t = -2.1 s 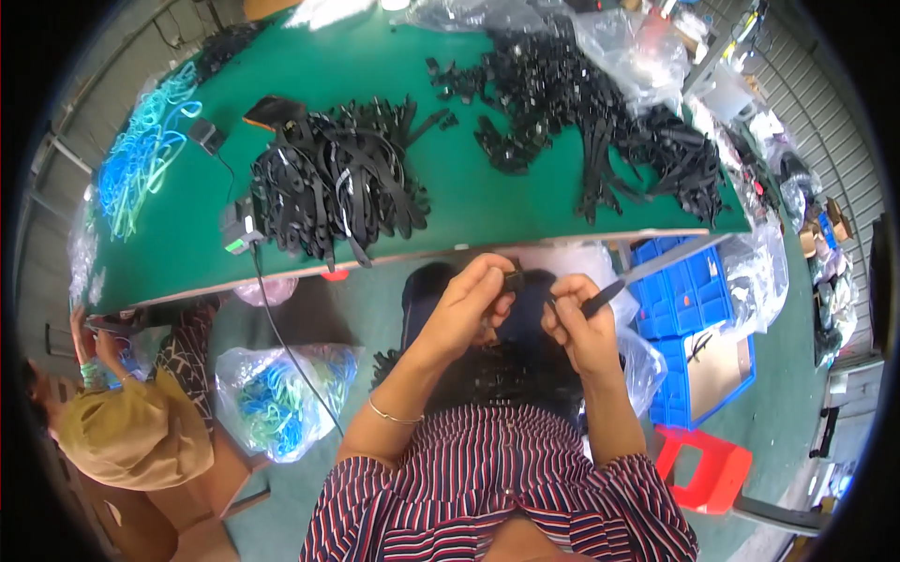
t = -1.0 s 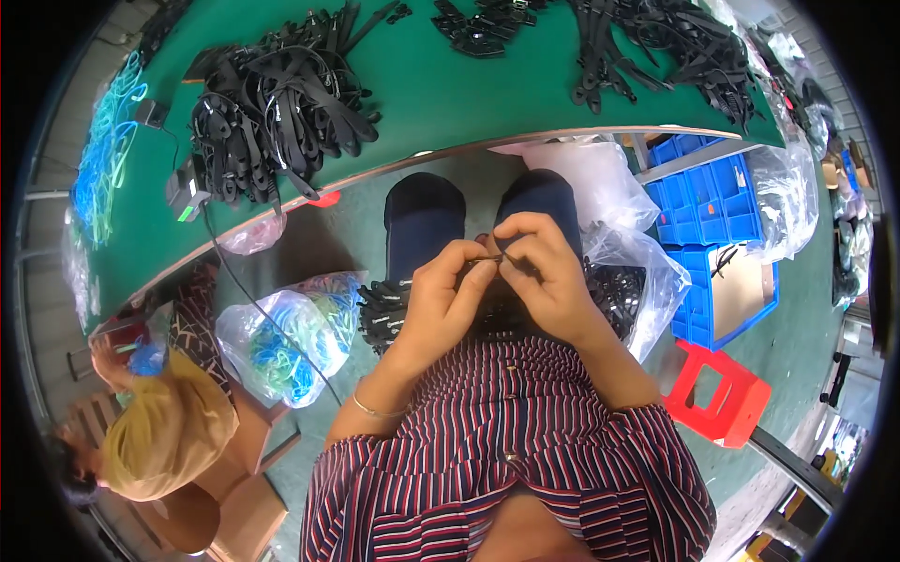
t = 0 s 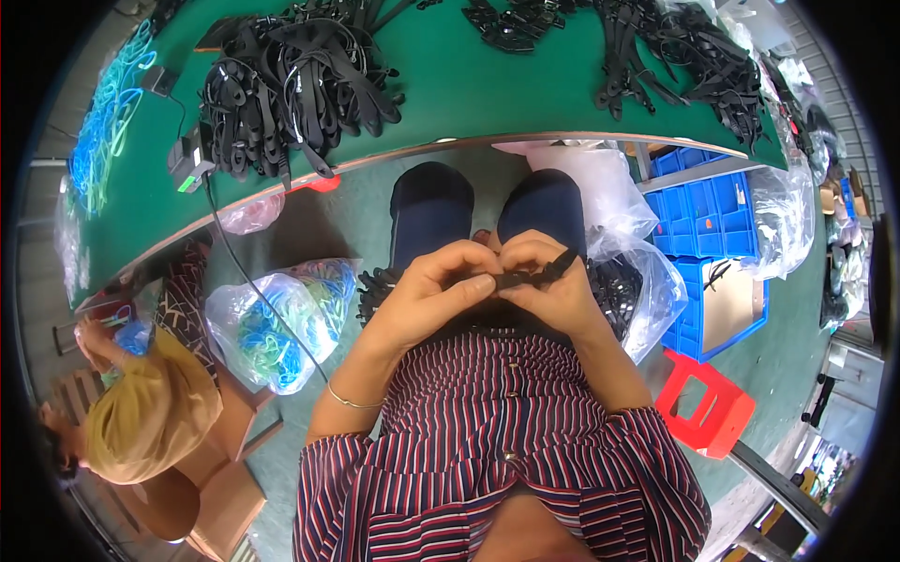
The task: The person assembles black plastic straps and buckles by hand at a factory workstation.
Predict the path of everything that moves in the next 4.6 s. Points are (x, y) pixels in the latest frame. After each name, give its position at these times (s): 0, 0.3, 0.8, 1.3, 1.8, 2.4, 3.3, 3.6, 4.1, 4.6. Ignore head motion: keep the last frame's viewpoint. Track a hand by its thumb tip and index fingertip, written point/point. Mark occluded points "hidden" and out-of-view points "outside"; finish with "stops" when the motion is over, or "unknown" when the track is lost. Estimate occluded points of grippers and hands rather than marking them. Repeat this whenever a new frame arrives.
black rubber strap: (546, 274) (540, 284) (529, 296) (530, 274) (543, 301) (533, 291) (509, 270) (514, 264) (510, 278) (506, 280)
small black plastic buckle: (499, 281) (484, 290) (492, 285) (494, 296) (496, 307) (499, 290) hidden hidden hidden hidden
small black plastic buckle: hidden hidden hidden hidden hidden hidden (426, 226) (489, 235) (497, 261) (492, 269)
left hand: (487, 278)/(490, 269) (472, 288)/(474, 292) (481, 283)/(474, 280) (491, 281)/(476, 272) (487, 299)/(492, 319) (490, 291)/(501, 300) (427, 235)/(449, 230) (501, 270)/(496, 246) (483, 259)/(487, 287) (476, 265)/(486, 297)
right hand: (503, 291)/(507, 268) (500, 299)/(502, 274) (494, 298)/(490, 273) (502, 277)/(506, 283) (530, 303)/(532, 321) (498, 310)/(504, 273) (499, 277)/(504, 250) (503, 262)/(504, 243) (518, 258)/(510, 267) (514, 266)/(504, 273)

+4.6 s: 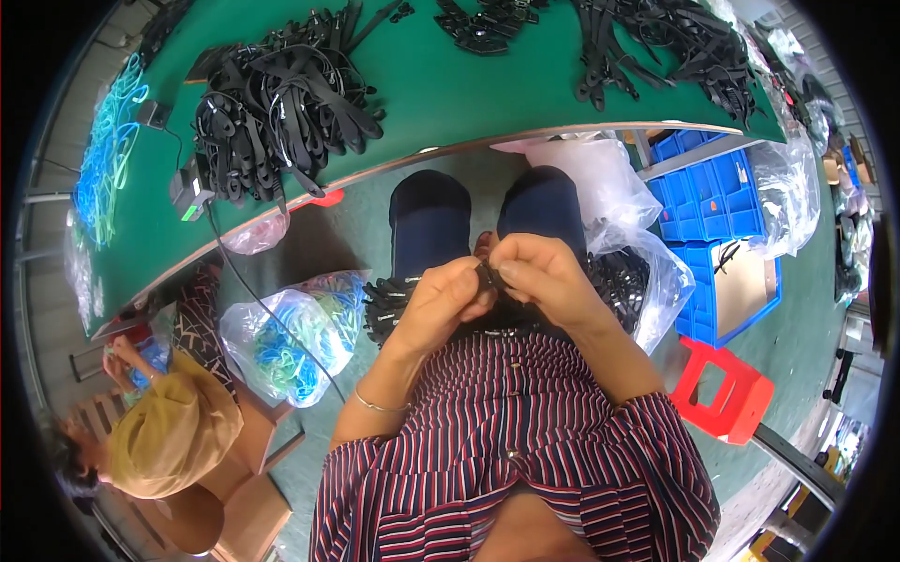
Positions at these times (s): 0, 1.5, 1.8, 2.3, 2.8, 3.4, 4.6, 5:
black rubber strap: (498, 282) (500, 284) (494, 277) (496, 281) (488, 275) (498, 295) (497, 308) hidden
small black plastic buckle: (484, 273) (483, 276) (477, 278) (480, 283) (483, 290) (486, 297) hidden hidden
left hand: (466, 270)/(481, 300) (469, 279)/(475, 279) (467, 278)/(480, 266) (468, 284)/(467, 288) (484, 283)/(478, 267) (471, 280)/(485, 303) (409, 348)/(414, 317) (415, 306)/(411, 280)
right hand: (505, 268)/(496, 275) (516, 276)/(510, 282) (489, 294)/(489, 265) (485, 297)/(484, 270) (502, 275)/(507, 269) (508, 291)/(517, 304) (575, 308)/(576, 288) (606, 29)/(616, 27)

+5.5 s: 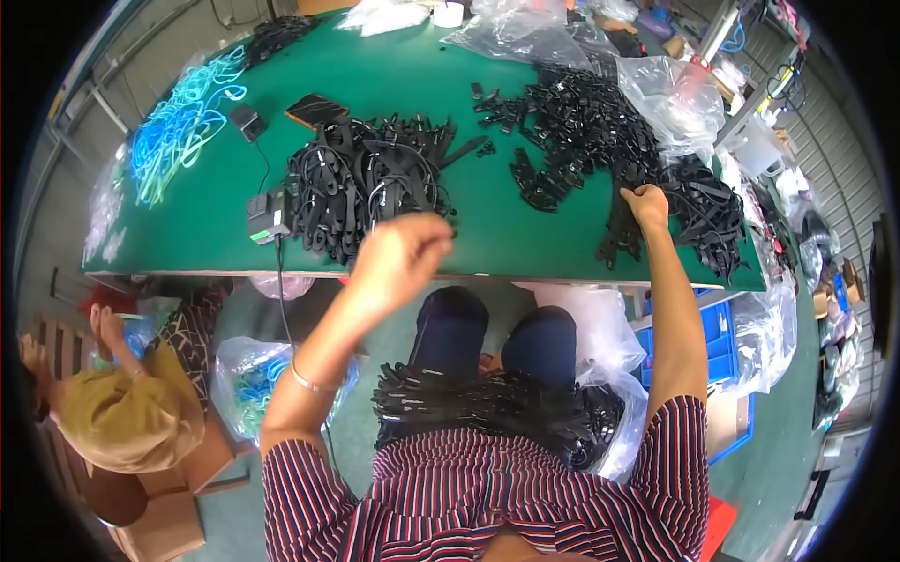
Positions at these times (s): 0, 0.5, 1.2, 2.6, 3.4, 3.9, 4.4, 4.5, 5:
black rubber strap: (623, 211) (645, 201) (628, 161) (642, 247) (644, 343) (601, 336) (557, 340) stops
left hand: (442, 242)/(442, 229) (395, 140)/(397, 136) (448, 152)/(424, 148) (603, 255)/(629, 243) (541, 219)/(543, 210) (534, 327)/(539, 338) (488, 330)/(509, 352) (484, 330)/(505, 353) (478, 335)/(501, 359)
right hand: (627, 194)/(637, 196) (645, 184)/(645, 181) (632, 143)/(633, 146) (697, 205)/(674, 233) (643, 333)/(623, 339) (575, 337)/(566, 333) (525, 348)/(522, 357) (521, 350)/(520, 360) (516, 351)/(515, 358)

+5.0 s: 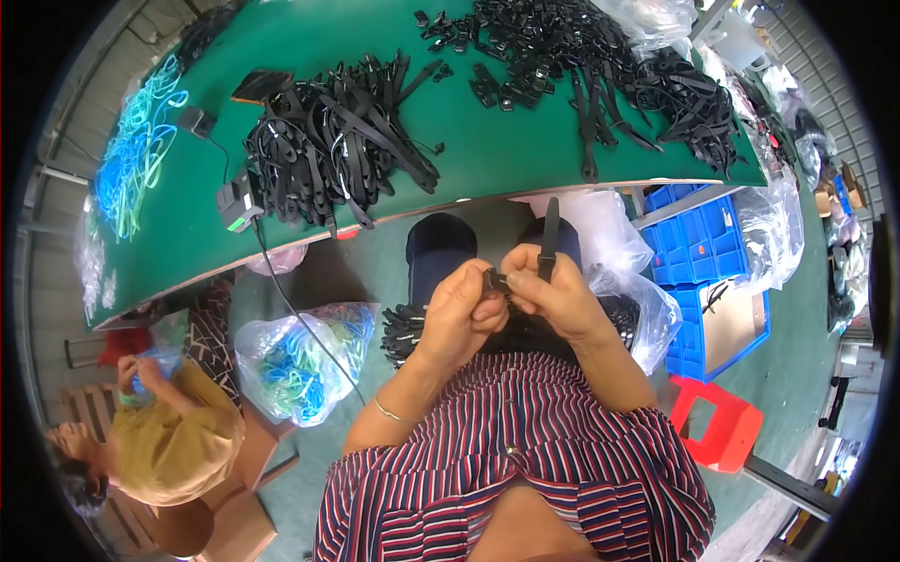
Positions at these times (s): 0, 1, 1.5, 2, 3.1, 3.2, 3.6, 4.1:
black rubber strap: (547, 257) (545, 277) (556, 281) (540, 300) (544, 325) (542, 329) (539, 314) (540, 302)
small black plastic buckle: (494, 281) (506, 294) (499, 287) (498, 301) (501, 348) (499, 348) (502, 322) (505, 291)
left hand: (468, 264)/(497, 284) (495, 291)/(496, 282) (485, 281)/(487, 285) (494, 298)/(488, 295) (499, 351)/(497, 346) (496, 348)/(497, 347) (501, 305)/(502, 315) (489, 293)/(501, 297)
right hand: (510, 272)/(511, 279) (520, 281)/(519, 291) (507, 297)/(506, 280) (504, 309)/(503, 291) (523, 344)/(533, 352) (530, 342)/(539, 350) (506, 321)/(508, 290) (509, 308)/(510, 279)

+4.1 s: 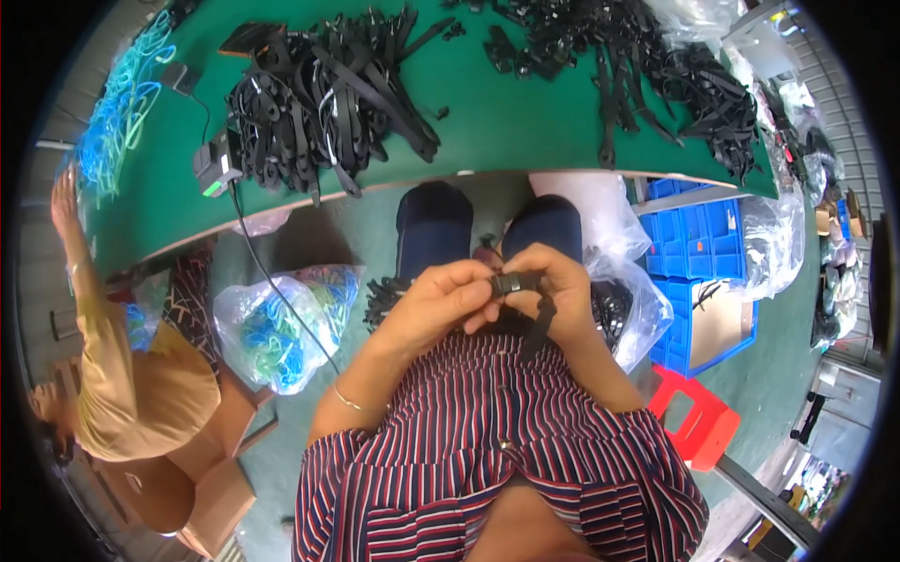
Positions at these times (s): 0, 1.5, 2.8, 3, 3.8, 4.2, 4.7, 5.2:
black rubber strap: (540, 298) (513, 281) (502, 272) (498, 272) (508, 274) (505, 280) (494, 285) (508, 307)
small black plastic buckle: hidden (476, 258) (481, 263) (479, 264) (481, 276) (492, 275) (487, 279) (491, 307)
left hand: (486, 285)/(497, 288) (452, 245)/(475, 282) (455, 243)/(479, 284) (456, 243)/(477, 290) (459, 258)/(479, 299) (474, 260)/(489, 298) (483, 285)/(482, 289) (480, 306)/(486, 317)
right hand: (505, 300)/(509, 269) (506, 282)/(515, 272) (512, 283)/(508, 263) (509, 282)/(503, 262) (511, 291)/(521, 284) (510, 279)/(519, 273) (504, 283)/(503, 282) (535, 295)/(518, 307)

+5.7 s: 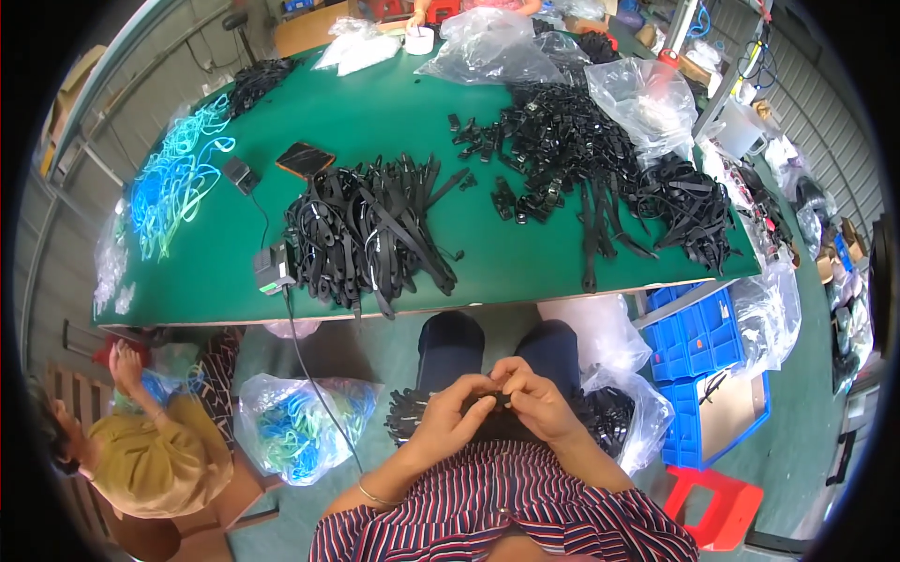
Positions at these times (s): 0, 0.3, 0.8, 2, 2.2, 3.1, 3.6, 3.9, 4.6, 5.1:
black rubber strap: (505, 400) (504, 401) (492, 389) (480, 397) (494, 395) (503, 410) (500, 396) (515, 400) (511, 419) (479, 414)
small black plastic buckle: (498, 400) (496, 403) (484, 387) hidden hidden (493, 408) hidden hidden hidden hidden
left hand: (490, 397)/(494, 386) (489, 402)/(496, 395) (479, 384)/(476, 387) (487, 401)/(478, 384) (481, 394)/(475, 401) (487, 404)/(488, 417) (484, 382)/(492, 408) (495, 400)/(496, 409) (450, 438)/(456, 423) (421, 407)/(416, 391)
right hand: (514, 395)/(507, 400) (510, 400)/(502, 396) (493, 401)/(496, 377) (497, 393)/(504, 394) (502, 386)/(507, 396) (509, 399)/(513, 419) (493, 409)/(496, 379) (501, 414)/(505, 391) (563, 426)/(565, 406) (534, 430)/(539, 412)

